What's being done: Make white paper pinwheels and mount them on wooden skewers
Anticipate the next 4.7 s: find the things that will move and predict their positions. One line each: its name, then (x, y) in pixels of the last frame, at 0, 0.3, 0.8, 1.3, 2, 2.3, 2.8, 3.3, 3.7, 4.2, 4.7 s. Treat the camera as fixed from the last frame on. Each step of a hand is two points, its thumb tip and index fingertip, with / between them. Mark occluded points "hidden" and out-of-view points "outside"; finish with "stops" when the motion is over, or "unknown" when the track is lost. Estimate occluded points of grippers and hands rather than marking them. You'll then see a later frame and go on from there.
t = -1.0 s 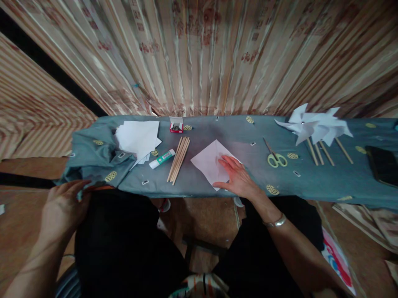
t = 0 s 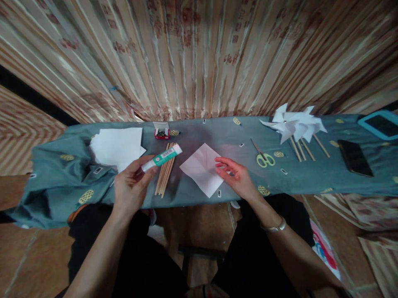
green and white glue stick: (163, 157) (212, 169) (226, 155) (223, 156) (221, 157) (222, 157) (221, 156) (220, 156) (219, 156) (217, 156) (215, 158)
white glue stick cap: (147, 166) (197, 173) (152, 157) (155, 162) stops
left hand: (159, 167)/(156, 157) (207, 175)/(205, 168) (161, 158)/(160, 152) (192, 177)/(196, 166) (211, 193)/(213, 176) stops
right hand: (216, 170)/(214, 160) (210, 173)/(206, 166) (225, 153)/(221, 154) (222, 154)/(220, 155) (217, 156)/(217, 156) (217, 155)/(218, 158) (213, 159)/(217, 159) (211, 161)/(215, 157) (210, 161)/(214, 158) (208, 162)/(212, 160) (206, 163)/(210, 162)

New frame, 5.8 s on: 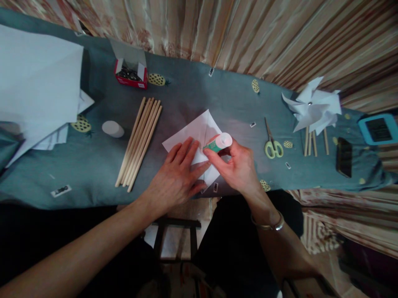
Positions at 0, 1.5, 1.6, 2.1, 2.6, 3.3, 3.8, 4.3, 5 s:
green and white glue stick: (218, 144) (224, 138) (224, 137) (221, 136) (220, 136) (246, 131) (221, 145) (212, 154) (211, 157)
white glue stick cap: (113, 128) (113, 128) (113, 128) (113, 128) (113, 128) (113, 128) (116, 131) (159, 151) (177, 163)
left hand: (204, 184)/(209, 162) (204, 184)/(209, 164) (203, 184)/(209, 164) (204, 184)/(209, 163) (203, 184)/(209, 163) (191, 175)/(195, 142) (116, 137)/(124, 123) (168, 164)/(163, 145) (184, 174)/(179, 156)
right hand: (205, 151)/(209, 145) (211, 146)/(214, 141) (210, 145)/(214, 140) (208, 144)/(212, 139) (207, 144)/(210, 139) (248, 126)/(236, 128) (229, 139)/(219, 138) (222, 151)/(213, 146) (219, 155)/(209, 153)

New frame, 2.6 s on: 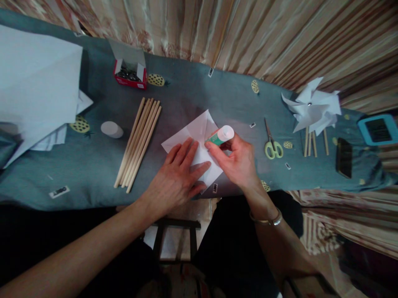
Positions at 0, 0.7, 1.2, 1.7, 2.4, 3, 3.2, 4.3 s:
green and white glue stick: (220, 137) (245, 131) (220, 146) (212, 154) (210, 158) (202, 159) (192, 163) (105, 124)
white glue stick cap: (111, 129) (111, 129) (115, 132) (159, 152) (177, 164) (175, 160) (169, 165) (84, 138)
left hand: (203, 185)/(209, 164) (191, 176)/(195, 143) (115, 138)/(123, 124) (167, 165)/(162, 146) (183, 175)/(179, 157) (181, 172)/(175, 153) (183, 175)/(179, 159) (180, 183)/(192, 173)
right hand: (206, 145)/(210, 140) (248, 127)/(236, 128) (229, 140)/(218, 139) (221, 151)/(213, 147) (219, 156)/(209, 154) (211, 162)/(205, 155) (200, 166)/(195, 159) (227, 161)/(215, 151)

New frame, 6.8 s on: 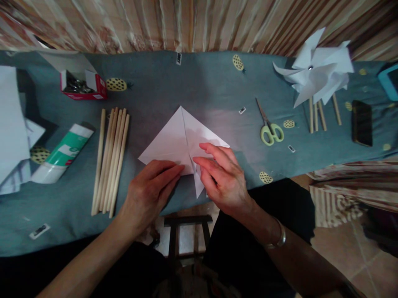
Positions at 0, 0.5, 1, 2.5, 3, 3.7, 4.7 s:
white paper square (pinwheel): (187, 151) (187, 152) (187, 151) (189, 157) (188, 158) (178, 156) (175, 154)
left hand: (179, 177)/(187, 170) (179, 177)/(186, 170) (179, 177)/(188, 170) (163, 178)/(174, 167) (184, 200)/(190, 193) (161, 200)/(166, 195) (177, 202)/(188, 184)
right hand: (205, 167)/(192, 161) (202, 168)/(189, 160) (198, 165)/(185, 156) (218, 151)/(216, 132) (223, 158)/(212, 150) (210, 182)/(202, 177) (190, 166)/(188, 168)

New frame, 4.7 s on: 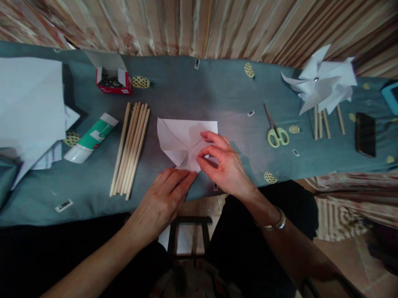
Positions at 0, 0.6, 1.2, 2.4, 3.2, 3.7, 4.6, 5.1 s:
white paper square (pinwheel): (188, 147) (188, 146) (188, 146) (187, 144) (191, 148) (195, 154) (199, 158) (201, 158)
left hand: (187, 191)/(199, 175) (187, 190)/(200, 174) (186, 190)/(198, 175) (187, 185)/(197, 174) (166, 168)/(178, 163) (196, 194)/(197, 185) (191, 193)/(196, 190) (191, 194)/(196, 190)
right hand: (201, 159)/(199, 161) (200, 158)/(198, 160) (199, 157)/(194, 159) (204, 154)/(190, 143) (223, 142)/(220, 132) (227, 166)/(225, 158) (229, 180)/(224, 179) (223, 184)/(220, 183)

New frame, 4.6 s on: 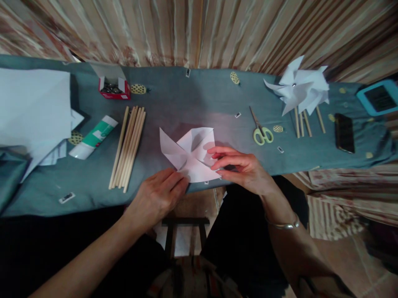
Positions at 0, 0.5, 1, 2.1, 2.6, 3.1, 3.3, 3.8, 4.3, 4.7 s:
left hand: (183, 186)/(188, 184) (183, 187)/(188, 183) (185, 189)/(190, 182) (186, 190)/(195, 180) (186, 190)/(196, 180) (185, 190)/(195, 180) (186, 190)/(195, 180) (185, 187)/(194, 180) (185, 189)/(193, 181) (183, 187)/(193, 178)
right hand: (216, 172)/(211, 172) (211, 176)/(209, 175) (200, 165)/(200, 167) (196, 162)/(197, 163) (195, 162)/(195, 164) (196, 162)/(189, 159) (196, 163)/(186, 158) (199, 167)/(187, 158) (197, 171)/(187, 158) (209, 167)/(195, 149)

